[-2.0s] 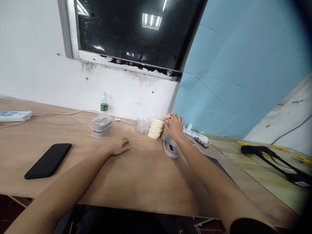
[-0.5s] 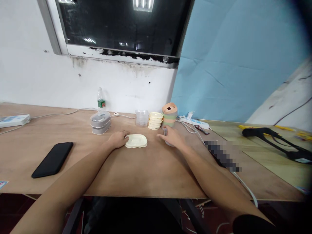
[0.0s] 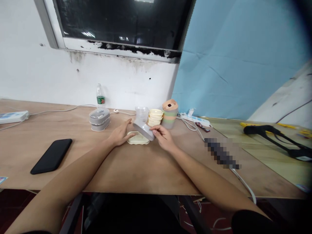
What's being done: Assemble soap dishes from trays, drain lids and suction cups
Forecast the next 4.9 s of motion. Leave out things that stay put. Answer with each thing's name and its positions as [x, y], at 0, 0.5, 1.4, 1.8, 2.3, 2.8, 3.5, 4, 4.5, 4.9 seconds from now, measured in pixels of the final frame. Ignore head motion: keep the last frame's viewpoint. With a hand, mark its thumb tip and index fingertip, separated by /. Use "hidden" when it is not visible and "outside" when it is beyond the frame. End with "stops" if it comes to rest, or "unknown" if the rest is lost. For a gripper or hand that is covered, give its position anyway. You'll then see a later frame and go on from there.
grey slotted drain lid: [143, 130] [138, 134] [138, 135] [137, 136] [137, 136] [136, 136] [132, 127] [96, 109] stops
clear plastic cover: [142, 110] [142, 110] [141, 108] [141, 104] [139, 124] [136, 132] [132, 124] [96, 106] stops
left hand: [134, 133]/[131, 119] [132, 130]/[129, 130] [131, 130]/[128, 127] [132, 129]/[127, 125] [131, 126]/[129, 118] [128, 129]/[130, 127] [127, 134]/[130, 119] [100, 112]/[86, 105] [101, 114]/[82, 106] [101, 114]/[84, 107]
right hand: [154, 129]/[150, 128] [146, 129]/[144, 128] [143, 110]/[142, 104] [143, 108]/[140, 105] [150, 126]/[150, 120] [144, 130]/[143, 130] [146, 128]/[146, 127] [143, 133]/[144, 131] [143, 134]/[143, 133] [142, 134]/[143, 134]

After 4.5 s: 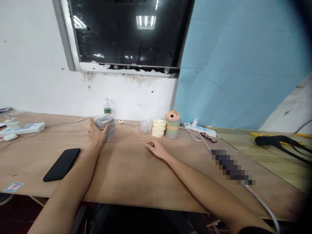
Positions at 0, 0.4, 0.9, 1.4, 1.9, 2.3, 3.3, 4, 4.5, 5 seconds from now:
peach slotted drain lid: [173, 116] [173, 116] [173, 116] [172, 116] [157, 119] [145, 140] [133, 137] [131, 135] stops
left hand: [108, 125]/[91, 118] [108, 126]/[93, 120] [108, 125]/[90, 120] [127, 136]/[126, 125] [133, 141]/[131, 127] [139, 147]/[137, 131] [130, 141]/[128, 134] [128, 141]/[123, 131] stops
right hand: [147, 145]/[148, 144] [146, 145]/[147, 145] [159, 130]/[158, 128] [174, 120]/[174, 116] [166, 129]/[164, 129] [156, 134]/[154, 136] [159, 134]/[159, 131] [162, 130]/[163, 126] [161, 130]/[162, 125] [162, 130]/[162, 128]

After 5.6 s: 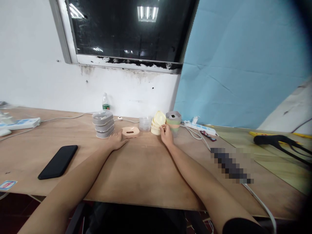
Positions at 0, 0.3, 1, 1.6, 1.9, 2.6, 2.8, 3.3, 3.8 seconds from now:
peach slotted drain lid: [130, 132] [130, 132] [130, 132] [130, 132] [132, 127] [141, 141] stops
cream soap dish tray: [159, 118] [159, 121] [161, 118] [140, 146] [141, 144] [141, 149] [140, 148] hidden hidden
left hand: [128, 139]/[122, 129] [128, 139]/[122, 129] [128, 139]/[122, 129] [126, 136]/[123, 132] [128, 133]/[126, 130] [136, 148]/[134, 137] [135, 147]/[132, 138] [134, 148]/[133, 137] [132, 138]/[129, 126]
right hand: [161, 128]/[161, 127] [161, 127]/[161, 124] [163, 127]/[164, 126] [146, 140]/[151, 147] [149, 141]/[152, 147] [148, 138]/[146, 139] [148, 135]/[145, 136] [147, 124]/[146, 118] [147, 125]/[148, 121]

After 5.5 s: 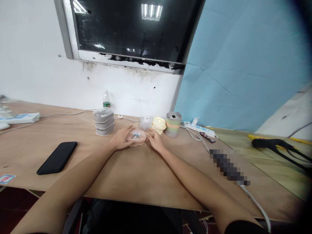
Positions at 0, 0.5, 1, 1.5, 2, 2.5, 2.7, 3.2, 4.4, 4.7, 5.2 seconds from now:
peach slotted drain lid: [136, 138] [124, 129] [120, 128] [116, 126] [114, 126] [111, 129] stops
clear plastic cover: [136, 135] [123, 126] [119, 124] [116, 123] [114, 122] [112, 126] stops
cream soap dish tray: [159, 122] [159, 122] [159, 123] [159, 123] [159, 122] [159, 122] [159, 120] [142, 130] [144, 144] stops
grey slotted drain lid: [174, 116] [174, 116] [174, 116] [174, 116] [174, 116] [174, 116] [174, 116] [174, 116] [175, 114] [178, 112] [177, 108]
stack of grey soap dishes: [104, 127] [105, 126] [102, 127] [99, 126] stops
left hand: [135, 142]/[135, 130] [128, 134]/[126, 129] [125, 131]/[122, 127] [121, 130]/[118, 126] [122, 131]/[120, 124] [132, 140]/[132, 133] [132, 139]/[132, 132] [134, 139]/[131, 122] [139, 148]/[141, 139] [138, 145]/[139, 139] [138, 144]/[138, 138]
right hand: [147, 134]/[147, 129] [154, 132]/[153, 128] [167, 127]/[169, 124] [166, 127]/[168, 124] [167, 125]/[166, 123] [160, 129]/[158, 127] [161, 129]/[159, 127] [152, 134]/[152, 135] [171, 121]/[175, 119] [175, 119]/[178, 120] [174, 117]/[180, 117]

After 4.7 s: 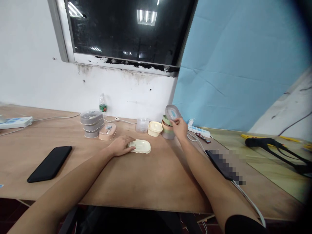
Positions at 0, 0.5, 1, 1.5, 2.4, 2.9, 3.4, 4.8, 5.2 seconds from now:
grey slotted drain lid: [174, 113] [172, 109] [139, 136] [140, 142] [137, 144] [137, 144] [137, 144] stops
clear plastic cover: [142, 122] [142, 122] [142, 122] [142, 122] [141, 123] [137, 131] [137, 139] stops
left hand: [135, 148]/[136, 141] [134, 146]/[135, 140] [130, 139]/[128, 124] [134, 140]/[130, 139] [131, 137]/[128, 134] [132, 138]/[128, 125] [133, 141]/[130, 136] [131, 152]/[133, 136] [132, 149]/[132, 134]
right hand: [171, 120]/[174, 121] [170, 118]/[176, 118] [148, 143]/[151, 139] [149, 135]/[148, 139] [143, 124]/[141, 120] [148, 133]/[148, 129] [145, 136]/[143, 139] [141, 140]/[140, 135] [141, 138]/[140, 135]

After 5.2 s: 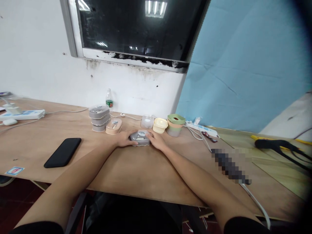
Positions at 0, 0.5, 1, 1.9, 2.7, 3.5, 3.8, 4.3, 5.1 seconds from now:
grey slotted drain lid: [140, 138] [130, 120] [116, 119] [113, 121] stops
clear plastic cover: [141, 135] [131, 118] [116, 116] stops
cream soap dish tray: [160, 123] [160, 123] [160, 123] [160, 123] [161, 122] [141, 134] [143, 140] stops
green slotted drain lid: [176, 119] [176, 119] [176, 119] [176, 119] [176, 119] [176, 119] [176, 119] [176, 118] [146, 126]
left hand: [138, 144]/[138, 130] [130, 129]/[127, 115] [118, 122]/[113, 117] [139, 145]/[139, 140] [138, 144]/[138, 139] [137, 136]/[137, 127] [138, 141]/[139, 136] [134, 140]/[140, 135] [137, 134]/[135, 120]
right hand: [147, 133]/[146, 131] [146, 135]/[148, 130] [145, 138]/[146, 135] [154, 131]/[153, 129] [161, 129]/[162, 125] [150, 132]/[152, 137] [154, 131]/[157, 134] [173, 124]/[176, 121] [153, 133]/[155, 130]

